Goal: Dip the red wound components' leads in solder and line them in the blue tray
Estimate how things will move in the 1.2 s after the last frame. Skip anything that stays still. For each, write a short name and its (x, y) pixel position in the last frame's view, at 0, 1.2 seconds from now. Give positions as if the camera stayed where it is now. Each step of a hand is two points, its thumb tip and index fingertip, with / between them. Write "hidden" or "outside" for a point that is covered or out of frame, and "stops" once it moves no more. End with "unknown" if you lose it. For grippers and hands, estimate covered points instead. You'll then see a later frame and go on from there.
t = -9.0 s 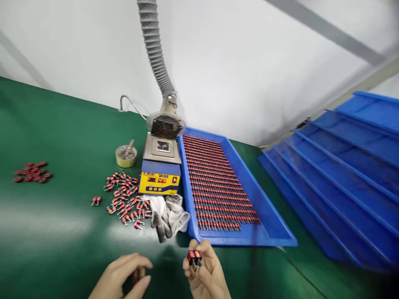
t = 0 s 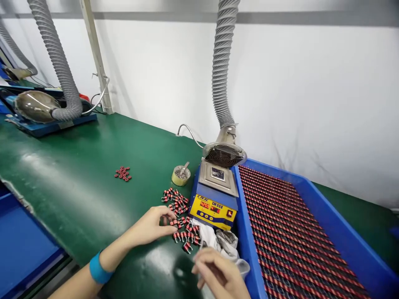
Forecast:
pair of red wound components: (174, 223) (230, 200)
left hand: (176, 228)/(177, 221) (237, 187)/(239, 187)
right hand: (201, 247)/(196, 250) (236, 198)/(235, 194)

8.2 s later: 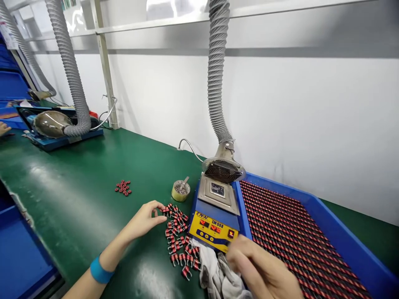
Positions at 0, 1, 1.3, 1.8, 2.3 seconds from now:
pair of red wound components: (165, 210) (210, 219) (216, 219) (217, 220) (206, 218)
left hand: (167, 215)/(166, 211) (190, 183)/(191, 187) (220, 208)/(218, 202) (219, 208)/(216, 198) (209, 196)/(206, 200)

